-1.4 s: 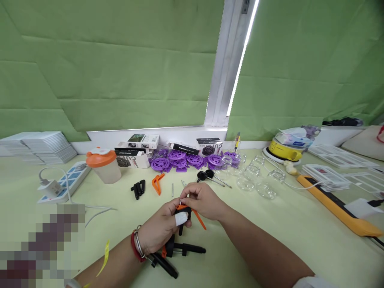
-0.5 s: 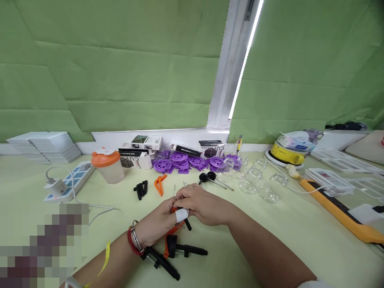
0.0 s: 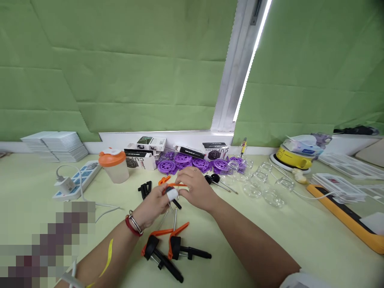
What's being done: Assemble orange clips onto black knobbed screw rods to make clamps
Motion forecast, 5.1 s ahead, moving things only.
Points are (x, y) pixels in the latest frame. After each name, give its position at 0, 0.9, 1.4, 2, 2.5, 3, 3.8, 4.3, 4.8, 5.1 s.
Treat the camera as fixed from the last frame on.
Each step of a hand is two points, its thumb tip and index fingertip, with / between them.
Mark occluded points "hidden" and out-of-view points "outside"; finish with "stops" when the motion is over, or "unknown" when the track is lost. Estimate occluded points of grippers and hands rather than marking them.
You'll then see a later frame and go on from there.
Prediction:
black knobbed rod with orange clip: (170, 191) (132, 171) (133, 170) (172, 194) (179, 198) (180, 200) (174, 200) (164, 192) (149, 181) (153, 185)
black plastic clamp handle: (149, 187) (147, 177) (149, 177) (195, 205) (200, 205) (199, 210) (196, 210) (189, 206) (176, 188) (178, 193)
pair of assembled black and orange clamps: (167, 250) (167, 250) (167, 250) (167, 250) (167, 250) (167, 250) (167, 250) (167, 250) (156, 248) (207, 239)
left hand: (179, 192)/(176, 193) (140, 167)/(140, 172) (141, 167)/(140, 172) (181, 191)/(179, 194) (184, 191)/(184, 197) (182, 193)/(184, 201) (190, 205)/(182, 201) (180, 199)/(171, 191) (165, 184)/(156, 181) (168, 189)/(161, 184)
right hand: (179, 189)/(176, 188) (150, 187)/(152, 186) (158, 184)/(160, 183) (199, 207)/(195, 207) (203, 208)/(200, 211) (201, 213)/(199, 216) (199, 214)/(196, 216) (188, 210)/(188, 200) (148, 280)/(146, 242) (210, 254)/(196, 231)

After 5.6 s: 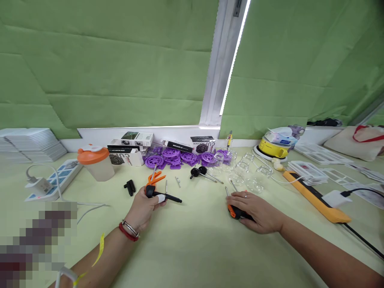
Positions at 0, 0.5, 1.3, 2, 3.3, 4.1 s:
black knobbed rod with orange clip: (150, 190) (158, 197) (170, 208) (169, 208) (171, 206) (164, 209)
black plastic clamp handle: (173, 198) (183, 208) (190, 209) (189, 210) (189, 209) (173, 223)
pair of assembled black and orange clamps: (238, 211) (246, 208) stops
left hand: (165, 197)/(156, 189) (175, 203)/(166, 196) (172, 207)/(175, 211) (169, 205)/(173, 210) (172, 204)/(175, 209) (158, 204)/(163, 203)
right hand: (242, 220)/(226, 204) (202, 221)/(195, 203) (189, 214)/(181, 212) (188, 215)/(183, 213) (185, 216)/(183, 211) (173, 230)/(169, 228)

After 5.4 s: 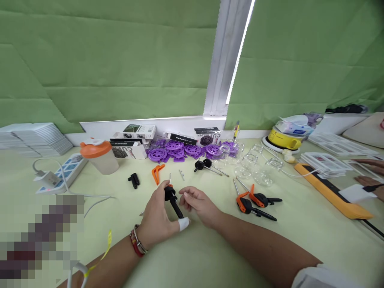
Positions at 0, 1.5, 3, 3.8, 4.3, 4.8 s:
black knobbed rod with orange clip: (170, 194) (164, 203) (164, 206) stops
small metal screw: (183, 178) (185, 180) (169, 198) hidden hidden hidden
left hand: (185, 217)/(171, 181) (162, 194)/(167, 192) (167, 198)/(168, 198) (169, 201)/(169, 198) stops
right hand: (184, 192)/(180, 194) (188, 179)/(188, 181) (167, 203)/(165, 201) (169, 203)/(166, 206) (169, 204)/(168, 207) (168, 207)/(167, 205)

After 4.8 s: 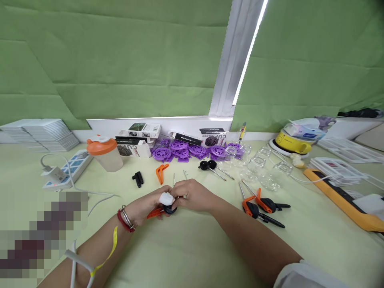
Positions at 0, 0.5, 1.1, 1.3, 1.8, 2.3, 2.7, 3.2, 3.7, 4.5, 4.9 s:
right hand: (172, 208)/(171, 206) (176, 202)/(172, 207) (175, 201)/(169, 205) (176, 202)/(171, 203) (177, 201)/(171, 203) (176, 202)/(172, 204) (176, 203)/(173, 205) (176, 202)/(173, 205) (176, 202)/(172, 205) (174, 204)/(172, 204) (172, 206)/(170, 206)

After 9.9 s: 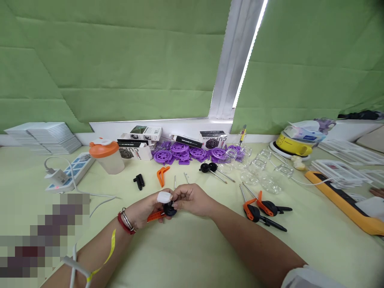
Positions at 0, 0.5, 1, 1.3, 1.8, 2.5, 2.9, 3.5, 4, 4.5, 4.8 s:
black knobbed rod with orange clip: (168, 209) (172, 198) (211, 198) (228, 200) (237, 204) (209, 192) (211, 200) (235, 211) (237, 204) stops
black plastic clamp handle: hidden hidden (215, 207) (232, 206) (243, 208) (215, 211) (218, 222) (235, 219) (249, 216) hidden hidden
black knobbed screw rod: (204, 168) (204, 168) (204, 168) (204, 168) (204, 168) (204, 168) (204, 168) (204, 168) (204, 168) (201, 175) (189, 181)
left hand: (172, 198)/(173, 201) (174, 197)/(179, 189) (187, 217)/(183, 186) (183, 210)/(181, 184) (174, 202)/(170, 177) (168, 194)/(167, 200) (168, 193)/(170, 198) (165, 197)/(169, 204) (169, 198)/(168, 207) (168, 196)/(172, 189) (170, 190)/(172, 184)
right hand: (173, 208)/(173, 202) (175, 196)/(178, 196) (209, 209)/(210, 207) (233, 211)/(233, 209) (254, 210)/(246, 211) (213, 181)/(207, 178) (207, 201)/(211, 198) (242, 210)/(233, 212) (211, 189)/(206, 184) (201, 183)/(202, 186) (194, 195)/(189, 195)

